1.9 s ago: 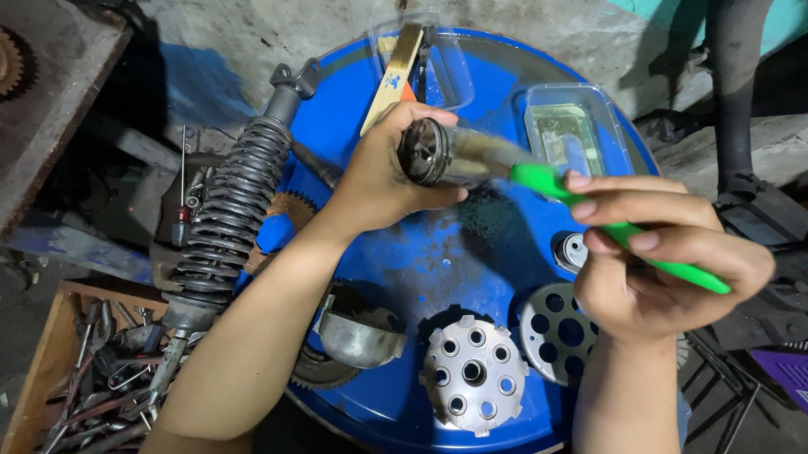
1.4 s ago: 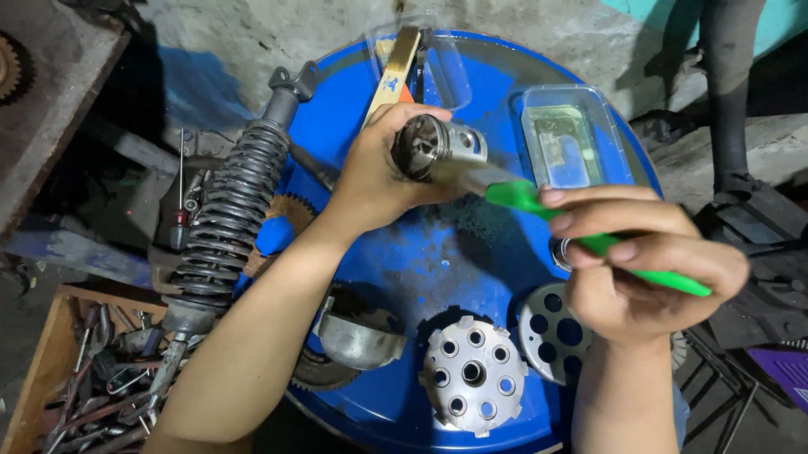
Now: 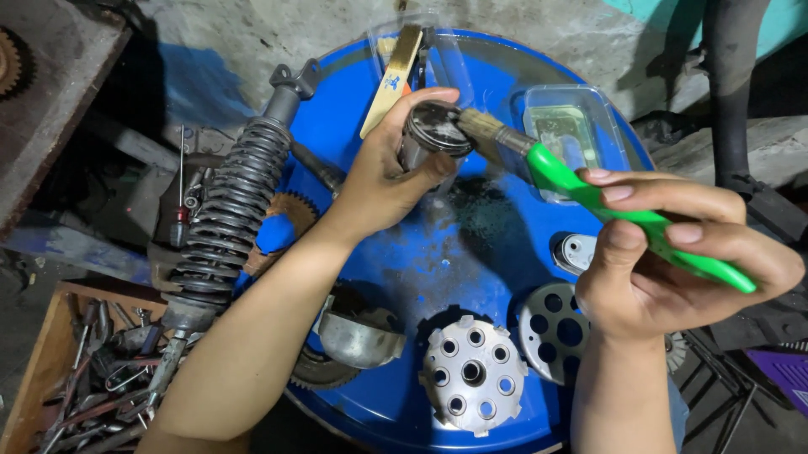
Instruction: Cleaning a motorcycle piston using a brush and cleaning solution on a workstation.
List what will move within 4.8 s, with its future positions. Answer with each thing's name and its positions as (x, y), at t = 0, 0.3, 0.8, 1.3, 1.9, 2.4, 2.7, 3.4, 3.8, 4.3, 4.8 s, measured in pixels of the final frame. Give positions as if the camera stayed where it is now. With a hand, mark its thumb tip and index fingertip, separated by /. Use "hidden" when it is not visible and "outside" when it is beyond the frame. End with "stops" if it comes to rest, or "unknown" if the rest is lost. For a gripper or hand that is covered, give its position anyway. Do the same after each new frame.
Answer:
silver metal piston: (433, 139) (439, 139) (448, 149) (443, 143) (437, 144) (433, 144) (432, 143) (424, 124) (423, 117) (419, 116) (432, 143)
green-handled paintbrush: (596, 199) (572, 212) (568, 197) (594, 190) (594, 193) (617, 153) (611, 163) (614, 160) (625, 155) (629, 164) (665, 136)
left hand: (455, 153)/(456, 98) (453, 159)/(451, 91) (480, 192)/(454, 93) (474, 175)/(446, 93) (469, 171)/(435, 84) (441, 133)/(415, 75) (438, 133)/(417, 79) (411, 115)/(405, 77) (405, 102)/(400, 68) (395, 105)/(401, 73) (461, 151)/(452, 101)
right hand: (631, 221)/(692, 235) (606, 236)/(670, 249) (593, 219)/(645, 236) (623, 184)/(677, 215) (624, 205)/(696, 224) (625, 154)/(629, 147) (619, 162)/(617, 156) (611, 145)/(643, 136) (636, 149)/(683, 135) (633, 145)/(687, 141) (721, 151)/(762, 151)

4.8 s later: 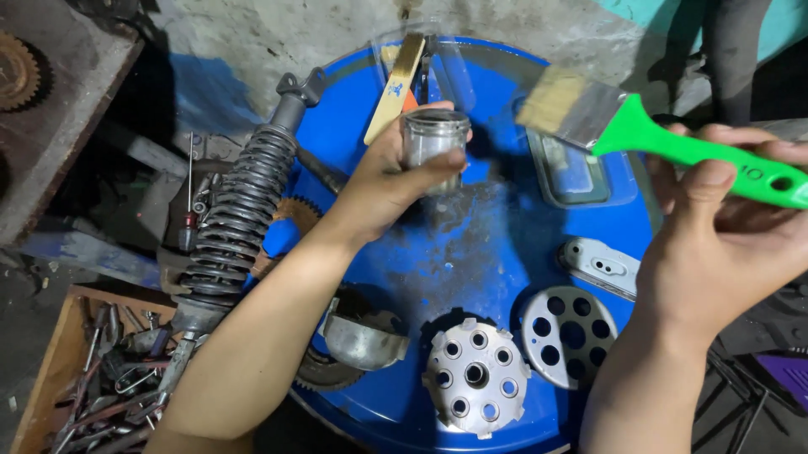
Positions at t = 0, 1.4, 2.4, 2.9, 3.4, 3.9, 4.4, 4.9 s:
silver metal piston: (434, 149) (451, 177) (443, 144) (450, 144) (448, 141) (446, 143) (431, 146) (441, 140)
green-handled paintbrush: (662, 141) (608, 206) (601, 190) (624, 171) (579, 194) (622, 181) (598, 197) (589, 211)
left hand: (463, 156)/(454, 108) (487, 211)/(465, 146) (465, 174)/(441, 82) (461, 176)/(444, 88) (432, 131)/(442, 90) (441, 146)/(454, 95) (436, 136)/(439, 105) (421, 123)/(434, 94)
right hand: (715, 156)/(756, 155) (637, 194)/(699, 202) (645, 178)/(698, 197) (669, 163)/(724, 172) (611, 187)/(664, 196) (663, 168)/(722, 186) (631, 186)/(686, 200) (630, 217)/(687, 226)

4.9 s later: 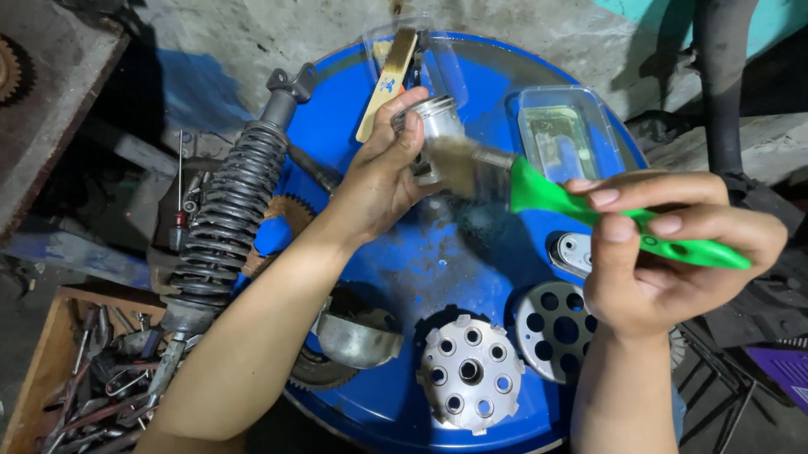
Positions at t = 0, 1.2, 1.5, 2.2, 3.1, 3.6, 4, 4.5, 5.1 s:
silver metal piston: (433, 136) (425, 147) (438, 147) (435, 148) (441, 150) (438, 142) (447, 148) (442, 144) (435, 139)
green-handled paintbrush: (581, 207) (577, 201) (556, 207) (581, 198) (613, 181) (581, 200) (601, 180) (571, 215) (594, 195)
left hand: (412, 120)/(426, 90) (403, 127)/(439, 101) (402, 123)/(436, 96) (457, 167)/(445, 79) (462, 172)/(458, 101) (432, 140)/(441, 77) (428, 132)/(444, 81) (431, 144)/(439, 84) (432, 139)/(436, 77)
right hand: (621, 212)/(677, 221) (603, 193)/(656, 213) (585, 197)/(634, 210) (623, 190)/(675, 213) (656, 171)/(709, 200) (622, 188)/(669, 208) (624, 168)/(674, 193) (597, 211)/(650, 248) (616, 207)/(673, 213)

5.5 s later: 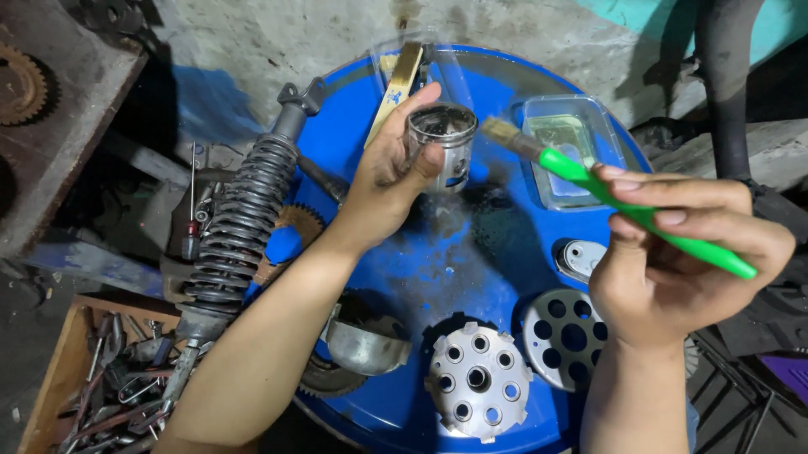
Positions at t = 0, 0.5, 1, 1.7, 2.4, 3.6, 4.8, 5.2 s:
silver metal piston: (441, 148) (442, 150) (440, 146) (456, 165) (451, 160) (451, 162) stops
green-handled paintbrush: (609, 193) (587, 208) (585, 212) (598, 198) (613, 204) (592, 213) (604, 198) (592, 215)
left hand: (434, 151)/(437, 87) (442, 155)/(437, 86) (462, 173)/(452, 93) (477, 194)/(473, 116) (473, 191)/(465, 114) (475, 192)/(468, 120) (477, 201)/(470, 125) (475, 203)/(474, 129)
right hand: (628, 205)/(684, 218) (601, 213)/(660, 240) (595, 227)/(654, 250) (607, 208)/(654, 241) (626, 199)/(683, 234) (606, 222)/(666, 226) (626, 193)/(682, 202) (624, 215)/(689, 221)

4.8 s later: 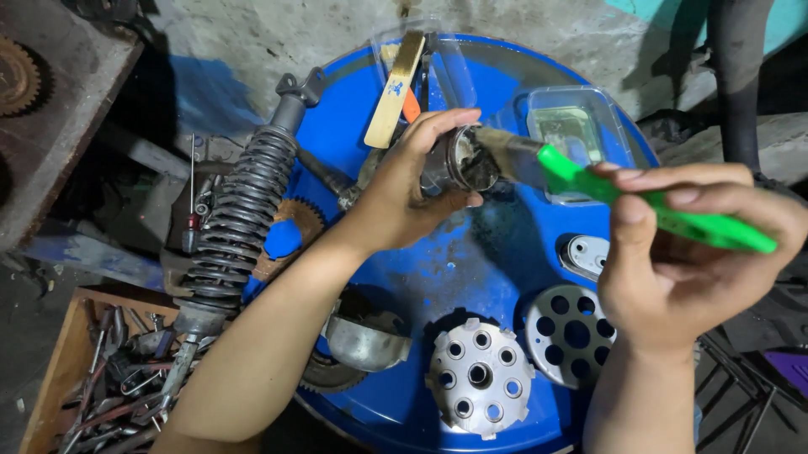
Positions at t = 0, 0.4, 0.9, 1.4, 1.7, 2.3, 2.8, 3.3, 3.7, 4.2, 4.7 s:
silver metal piston: (458, 161) (453, 159) (464, 164) (447, 155) (450, 153) (439, 146) (438, 146) (441, 140) (435, 136) (415, 127) (419, 121)
green-handled paintbrush: (614, 193) (601, 210) (651, 172) (611, 207) (641, 188) (613, 187) (591, 213) (596, 200) (597, 196) (573, 211) (565, 193)
left hand: (480, 195)/(474, 116) (477, 197)/(477, 121) (483, 200)/(481, 122) (479, 189)/(470, 111) (451, 149)/(465, 106) (412, 119)/(448, 90) (419, 122)/(441, 86) (422, 129)/(434, 82) (429, 133)/(437, 88) (386, 90)/(433, 101) (380, 90)/(430, 99)
right hand: (636, 188)/(696, 198) (634, 211)/(704, 218) (683, 164)/(733, 175) (640, 207)/(713, 214) (675, 187)/(734, 198) (638, 176)/(696, 189) (623, 213)/(683, 232) (619, 199)/(674, 211) (613, 193)/(666, 211) (593, 223)/(650, 233) (576, 222)/(615, 229)

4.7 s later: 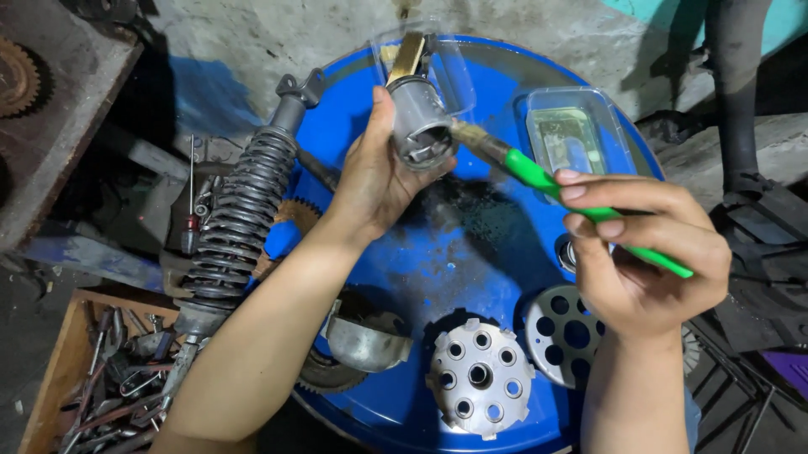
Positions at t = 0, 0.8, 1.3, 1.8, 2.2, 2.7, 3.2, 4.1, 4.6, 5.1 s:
silver metal piston: (419, 122) (439, 132) (434, 130) (427, 136) (421, 134) (425, 136) (434, 131) (424, 138) (435, 148) (429, 143)
green-handled paintbrush: (566, 194) (598, 179) (582, 203) (586, 184) (564, 209) (571, 208) (582, 192) (572, 178) (557, 194) (549, 224)
left hand: (381, 91)/(431, 101) (427, 130)/(412, 90) (436, 144)/(416, 92) (397, 117)/(411, 86) (430, 134)/(412, 91) (415, 130)/(431, 87) (410, 120)/(440, 84) (466, 180)/(440, 86) (462, 172)/(444, 102) (452, 171)/(438, 101)
right hand: (576, 223)/(615, 230) (611, 201)/(647, 219) (596, 216)/(643, 232) (601, 188)/(650, 208) (583, 217)/(633, 228) (585, 212)/(632, 238) (595, 192)/(647, 221) (575, 198)/(613, 212) (558, 239)/(589, 249) (565, 274)/(588, 272)

